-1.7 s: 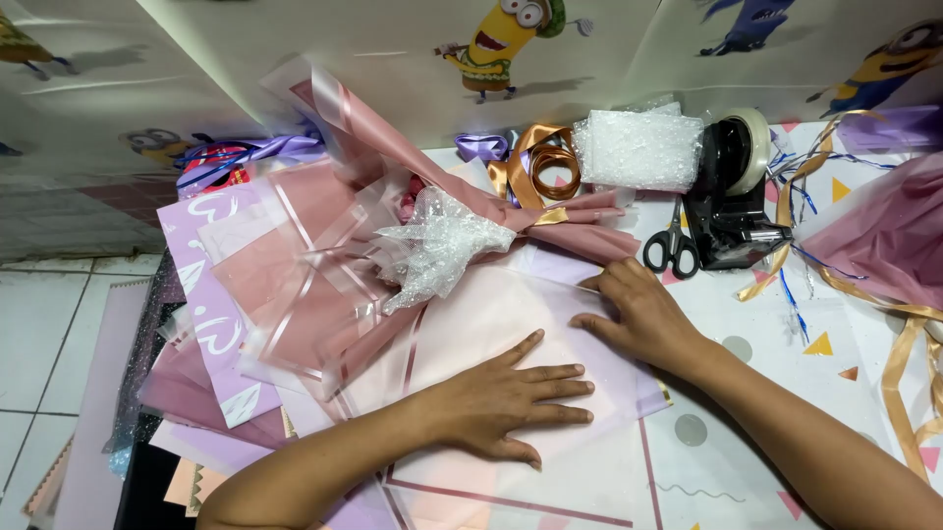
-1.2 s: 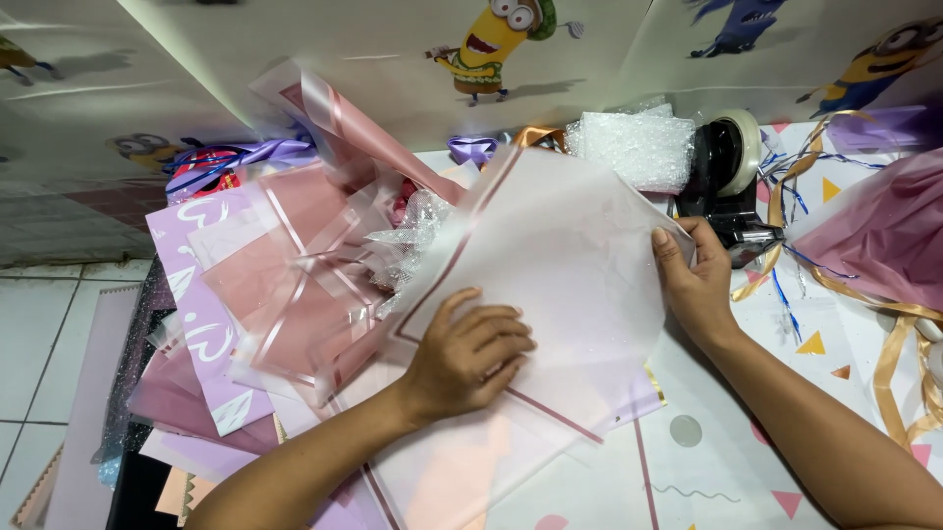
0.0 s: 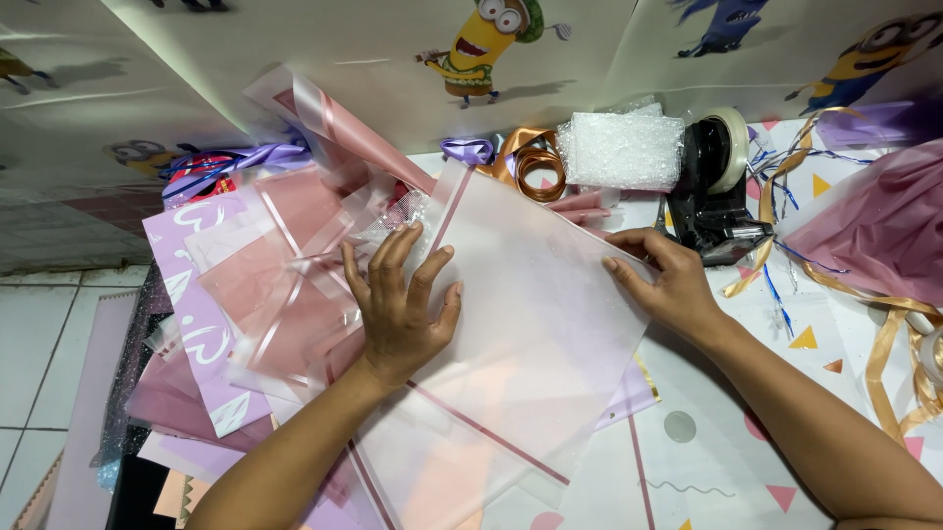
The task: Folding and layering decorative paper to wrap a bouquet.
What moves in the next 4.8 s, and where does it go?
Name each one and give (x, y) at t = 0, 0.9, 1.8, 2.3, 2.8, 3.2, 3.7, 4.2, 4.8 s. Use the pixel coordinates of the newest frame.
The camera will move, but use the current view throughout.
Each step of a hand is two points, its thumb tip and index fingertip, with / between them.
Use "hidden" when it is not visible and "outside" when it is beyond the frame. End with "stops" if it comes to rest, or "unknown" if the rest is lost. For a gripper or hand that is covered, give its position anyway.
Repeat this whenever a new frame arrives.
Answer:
translucent white wrapping sheet with mauve border: (523, 317) (518, 347) (522, 369) (521, 388) (526, 404) (527, 392) (529, 386) (536, 381) (543, 380)
left hand: (454, 282)/(450, 249) (480, 320)/(482, 327) (503, 355)/(509, 348) (508, 342)/(514, 338) (510, 356)/(513, 361) (506, 338)/(509, 343) (545, 388)/(557, 396) (532, 361)/(536, 375) (529, 383)/(512, 388)
right hand: (608, 256)/(609, 241) (639, 251)/(631, 260) (629, 286)/(625, 274) (626, 320)/(646, 324) (607, 327)/(609, 310) (618, 307)/(613, 298) (630, 315)/(616, 290) (618, 310)/(598, 278) (614, 333)/(603, 330)

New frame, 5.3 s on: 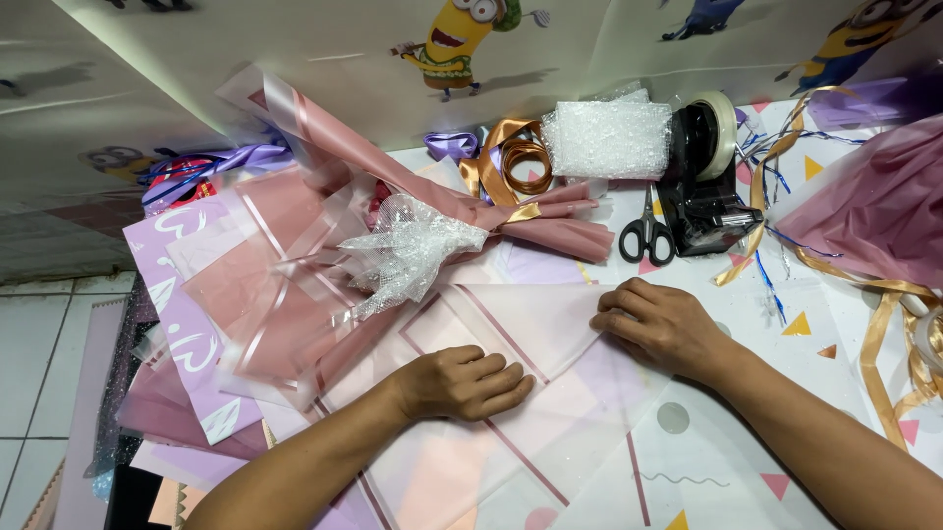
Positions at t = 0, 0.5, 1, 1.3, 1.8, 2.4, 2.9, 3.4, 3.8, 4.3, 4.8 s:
left hand: (523, 382)/(515, 386) (527, 382)/(550, 386) (522, 355)/(535, 348) (521, 360)/(534, 346) (524, 374)/(529, 362) (526, 378)/(516, 371) (525, 384)/(514, 377) (525, 390)/(511, 376) (530, 407)/(515, 382) (525, 402)/(521, 373) (524, 393)/(521, 369)
right hand: (600, 323)/(598, 325) (619, 291)/(614, 293) (628, 279)/(624, 268) (620, 281)/(615, 254) (591, 331)/(586, 329) (649, 275)/(635, 279) (596, 310)/(601, 302) (595, 318)/(593, 298) (602, 303)/(596, 294) (618, 289)/(606, 282) (638, 268)/(627, 260)

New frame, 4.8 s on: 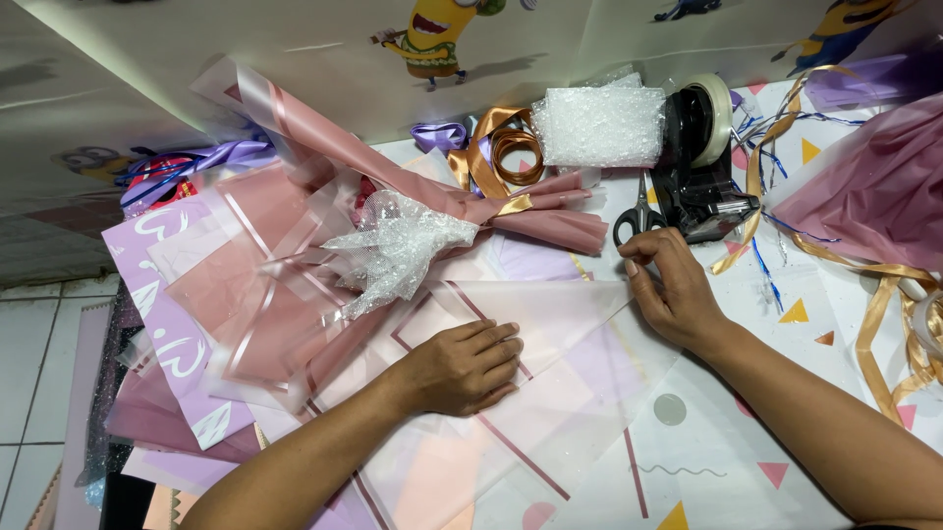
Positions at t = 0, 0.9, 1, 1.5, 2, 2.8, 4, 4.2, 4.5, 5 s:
right hand: (635, 259)/(623, 251) (609, 310)/(591, 304) (597, 336)/(572, 331) (624, 290)/(621, 303) (599, 330)/(576, 336) (581, 356)/(554, 361) (578, 317)/(589, 286) (566, 345)/(579, 334) (585, 331)/(589, 326) (583, 328)/(596, 321)

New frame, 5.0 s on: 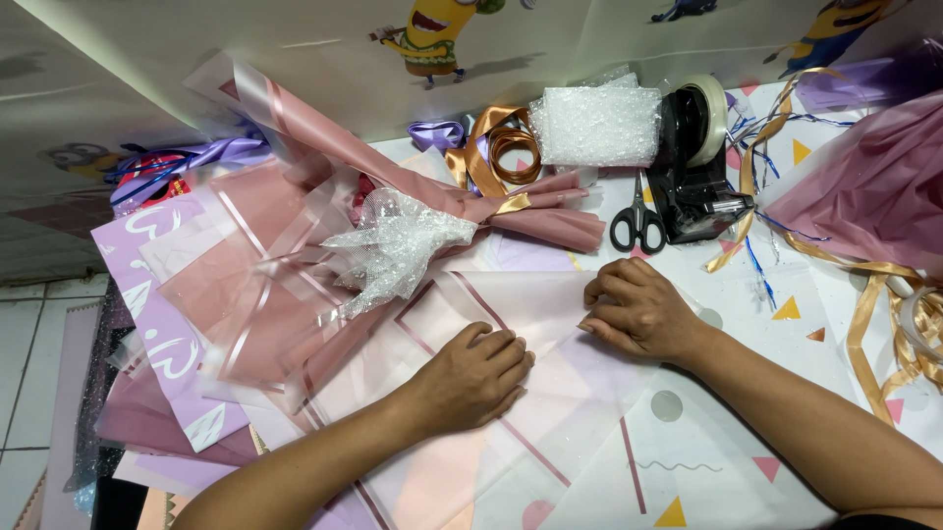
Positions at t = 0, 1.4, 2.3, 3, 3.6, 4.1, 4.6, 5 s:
left hand: (527, 386)/(528, 356) (520, 365)/(523, 360) (529, 385)/(533, 356) (511, 350)/(514, 345) (514, 370)/(512, 366) (518, 379)/(509, 375) (526, 412)/(510, 383) (525, 384)/(533, 368)
right hand: (581, 325)/(593, 319) (736, 180)/(724, 191) (741, 180)/(720, 189) (666, 318)/(679, 318) (692, 293)/(680, 296) (677, 292)/(678, 286) (672, 298)/(675, 286) (675, 301)/(672, 286)

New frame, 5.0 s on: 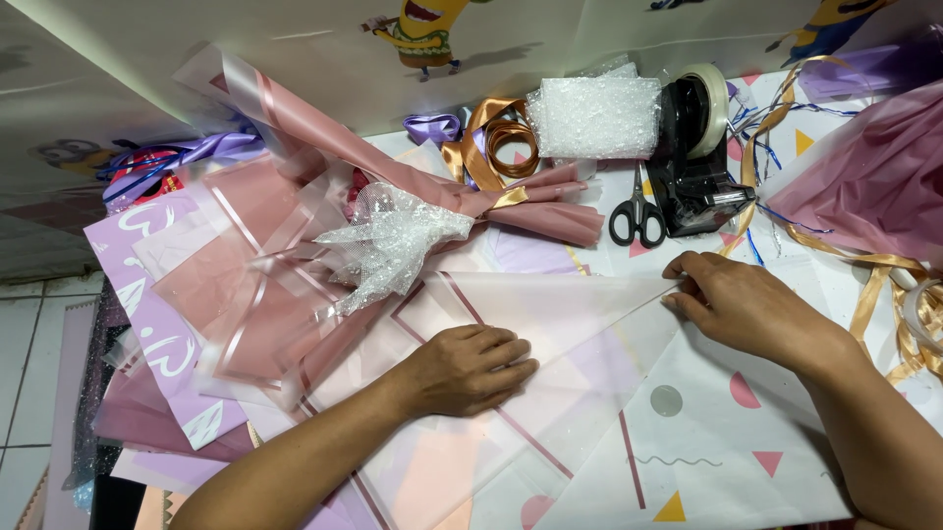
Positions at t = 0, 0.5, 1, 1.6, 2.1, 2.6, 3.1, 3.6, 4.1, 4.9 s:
left hand: (522, 382)/(529, 365) (518, 382)/(536, 358) (518, 365)/(526, 357) (519, 369)/(529, 356) (518, 368)/(528, 355) (513, 370)/(527, 356) (518, 370)/(527, 355) (521, 373)/(525, 345) stops
right hand: (673, 297)/(670, 281) (692, 291)/(679, 285) (684, 284)/(678, 282) (688, 277)/(680, 274) (697, 280)/(684, 284) (706, 269)/(698, 254) (745, 172)/(744, 175) (728, 182)/(728, 187) (733, 183)/(729, 187) (649, 260)/(656, 251)

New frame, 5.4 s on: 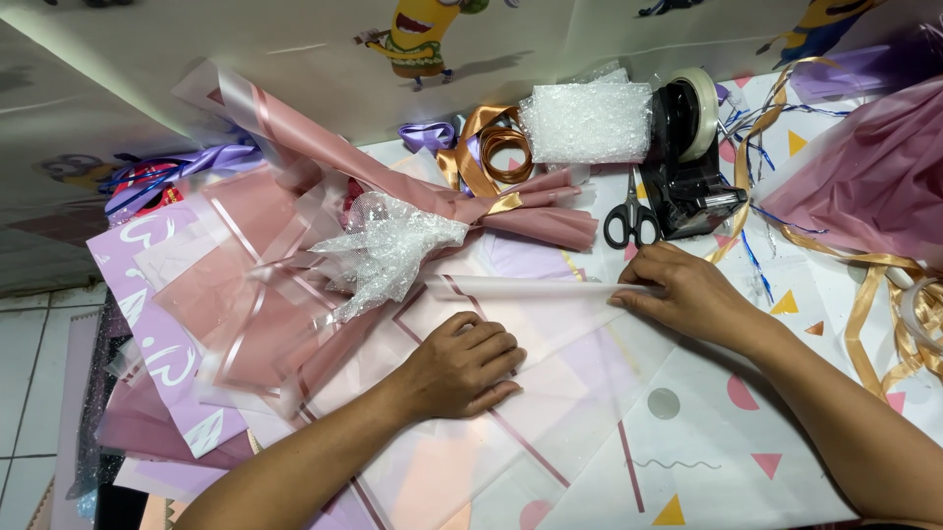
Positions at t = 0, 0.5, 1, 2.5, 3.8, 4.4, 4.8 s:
translucent white wrapping sheet with mauve border: (538, 365) (599, 225) (407, 225) (157, 468) (189, 282) (208, 340) (200, 346)
bouquet wrapped in dusty pink paper: (342, 243) (342, 243) (342, 243) (320, 206) stops
left hand: (523, 384)/(518, 359) (526, 403)/(537, 393) (534, 387)/(487, 291) (291, 483)/(255, 456) (356, 257)/(354, 256) (335, 292)/(353, 244) (265, 309)/(308, 244)
right hand: (619, 298)/(625, 288) (755, 213)/(767, 211) (542, 329)/(545, 325) (457, 235)/(446, 216) (430, 296)/(433, 273) (445, 301)/(448, 285) (428, 329)/(442, 291)

